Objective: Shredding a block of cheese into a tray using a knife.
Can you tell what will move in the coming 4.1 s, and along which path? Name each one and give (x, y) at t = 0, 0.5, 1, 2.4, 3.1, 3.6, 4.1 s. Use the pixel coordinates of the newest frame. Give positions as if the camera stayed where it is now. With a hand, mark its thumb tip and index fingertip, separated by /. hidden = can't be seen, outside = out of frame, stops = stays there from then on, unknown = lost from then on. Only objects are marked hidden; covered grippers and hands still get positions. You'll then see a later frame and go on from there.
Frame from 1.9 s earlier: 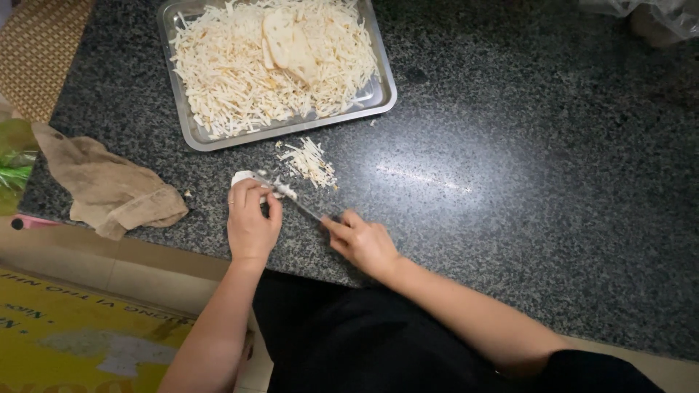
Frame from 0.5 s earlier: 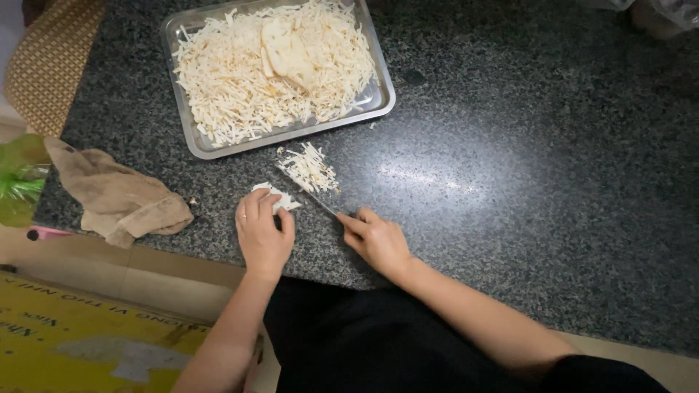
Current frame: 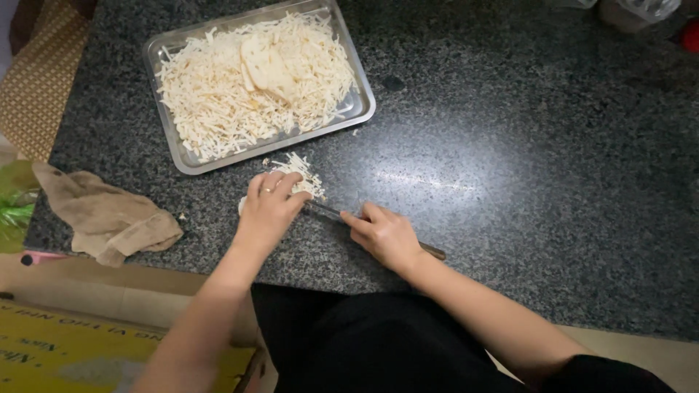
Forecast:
long knife with dark wooden handle: (345, 216) (370, 215) (325, 227) (319, 222) (327, 229) stops
small white cheese slice: (247, 205) (247, 205) (257, 208) (229, 204) stops
left hand: (303, 199)/(305, 196) (288, 181)/(290, 174) (270, 222)/(269, 214) (267, 215)/(268, 207) stops
right hand: (355, 227)/(345, 217) (383, 232)/(376, 220) (346, 238)/(330, 223) (332, 235)/(314, 220) (341, 240)/(319, 224) (348, 246)/(331, 231) (340, 246)/(324, 232)

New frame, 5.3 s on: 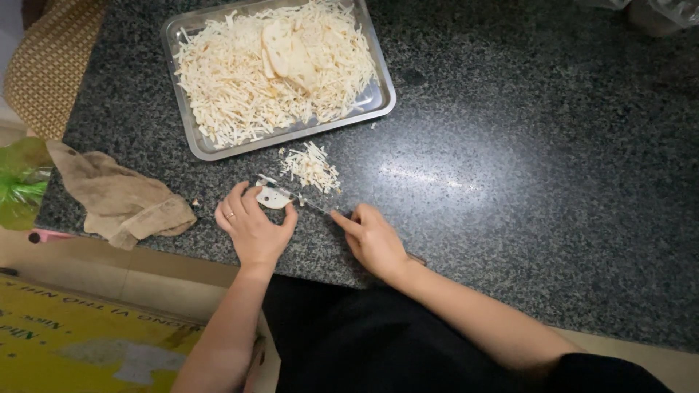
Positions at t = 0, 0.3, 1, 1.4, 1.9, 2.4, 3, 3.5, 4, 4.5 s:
small white cheese slice: (272, 198) (277, 197) (283, 190) (288, 193) (287, 196) (287, 195) (286, 198) stops
left hand: (287, 205)/(260, 188) (290, 208)/(269, 191) (288, 207)/(274, 193) (293, 209)/(291, 191) (292, 208)/(290, 193) (290, 209)/(289, 193) stops
right hand: (348, 234)/(332, 216) (350, 234)/(333, 218) (362, 235)/(346, 217) (359, 236)/(343, 218) (353, 233)/(338, 215) (357, 234)/(341, 215) (355, 243)/(339, 223) (362, 245)/(344, 225) (361, 245)/(345, 227) (344, 236)/(327, 216)

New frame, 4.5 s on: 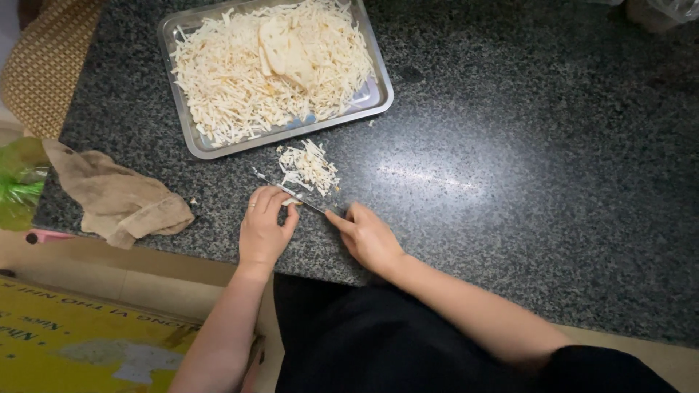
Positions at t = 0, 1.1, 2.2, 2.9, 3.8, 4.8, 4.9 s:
long knife with dark wooden handle: (328, 215) (332, 222) (341, 226) (333, 224) (337, 228) (335, 227) (329, 224)
right hand: (344, 234)/(327, 214) (349, 241)/(331, 221) (359, 244)/(341, 225) (350, 242)/(333, 224) (355, 247)/(337, 228) (351, 244)/(336, 227) (346, 243)/(329, 224)

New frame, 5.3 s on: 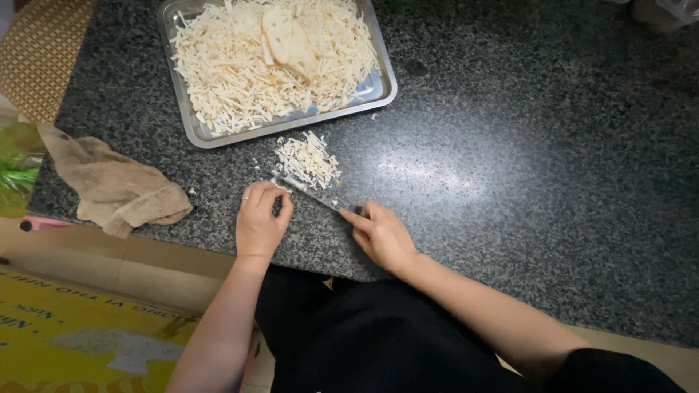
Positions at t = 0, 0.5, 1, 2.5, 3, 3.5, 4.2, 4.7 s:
long knife with dark wooden handle: (342, 213) (335, 217) (341, 215) (356, 209) (401, 193) (360, 181) (320, 148) (344, 134)
small pile of cheese shreds: (308, 160) (308, 160) (308, 160) (308, 160) (308, 160) (308, 156) (271, 112) (302, 166)
left hand: (283, 198)/(283, 197) (284, 197)/(279, 195) (282, 196)/(280, 195) (297, 201)/(304, 191) (298, 198)/(272, 168) (322, 179)/(285, 146) (284, 134)/(244, 97) (251, 142)/(253, 130)
right hand: (358, 232)/(343, 214) (350, 237)/(334, 218) (360, 233)/(346, 218) (370, 229)/(356, 210) (408, 214)/(400, 194) (371, 202)/(358, 183) (331, 169)/(317, 146) (352, 154)/(339, 133)

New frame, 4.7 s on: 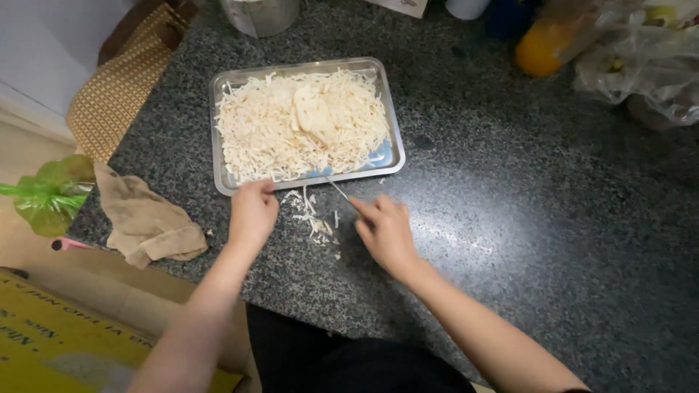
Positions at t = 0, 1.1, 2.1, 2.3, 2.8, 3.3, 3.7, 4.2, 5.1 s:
long knife with dark wooden handle: (354, 204) (422, 254) (354, 238) (350, 242) (360, 256) (366, 267) (345, 272) (314, 225) (364, 241)
small pile of cheese shreds: (313, 221) (313, 221) (313, 221) (313, 235) (311, 242) (313, 241) (310, 242) (281, 193) (306, 237)
left hand: (270, 200)/(273, 190) (232, 245)/(207, 217) (254, 251)/(219, 223) (278, 259)/(254, 221) (293, 253)/(278, 209) (332, 266)/(282, 228) (319, 254)/(290, 227) (288, 205)/(267, 176) (329, 262)/(279, 226)
right hand: (360, 223)/(349, 203) (429, 268)/(422, 250) (360, 250)/(348, 234) (355, 251)/(340, 239) (373, 277)/(359, 258) (373, 281)/(364, 266) (353, 283)/(341, 269) (327, 242)/(313, 226) (373, 253)/(361, 239)

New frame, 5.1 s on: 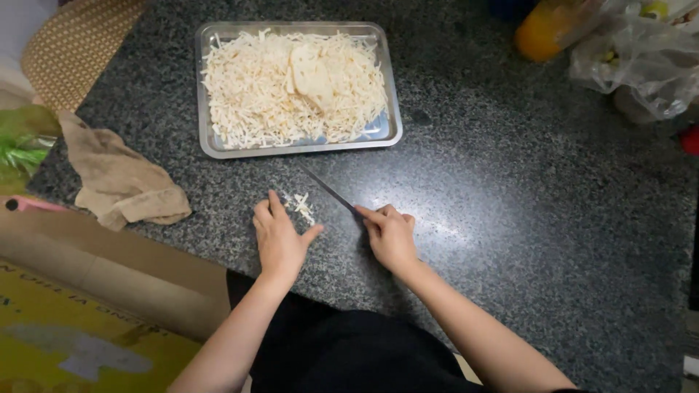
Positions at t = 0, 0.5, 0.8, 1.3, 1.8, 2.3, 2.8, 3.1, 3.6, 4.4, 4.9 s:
long knife with dark wooden handle: (358, 213) (326, 236) (320, 240) (323, 139) (399, 170) (417, 186) (417, 176) (414, 175) (417, 179) (424, 180) (343, 224)
small pile of cheese shreds: (299, 206) (291, 210) (285, 206) (260, 96) hidden hidden hidden hidden hidden hidden hidden
oval white cheese slice: (311, 76) (311, 76) (311, 76) (311, 76) (311, 76) (311, 76) (311, 56) (313, 47) (314, 56) (302, 147) (268, 207)
left hand: (322, 232)/(272, 194) (298, 221)/(283, 198) (292, 219)/(282, 198) (260, 108)/(239, 77) (301, 126)/(299, 125) (311, 66)/(288, 67) (308, 71)/(286, 73) (319, 61)/(289, 72) (308, 50)/(297, 69) (300, 127)/(289, 125) (269, 200)/(257, 191)
right hand: (366, 225)/(355, 211) (334, 249)/(325, 234) (325, 253)/(316, 239) (328, 149)/(320, 129) (400, 191)/(400, 181) (421, 186)/(419, 185) (418, 179)/(418, 178) (417, 180)/(416, 177) (420, 178)/(419, 174) (428, 175)/(428, 173) (347, 235)/(343, 225)

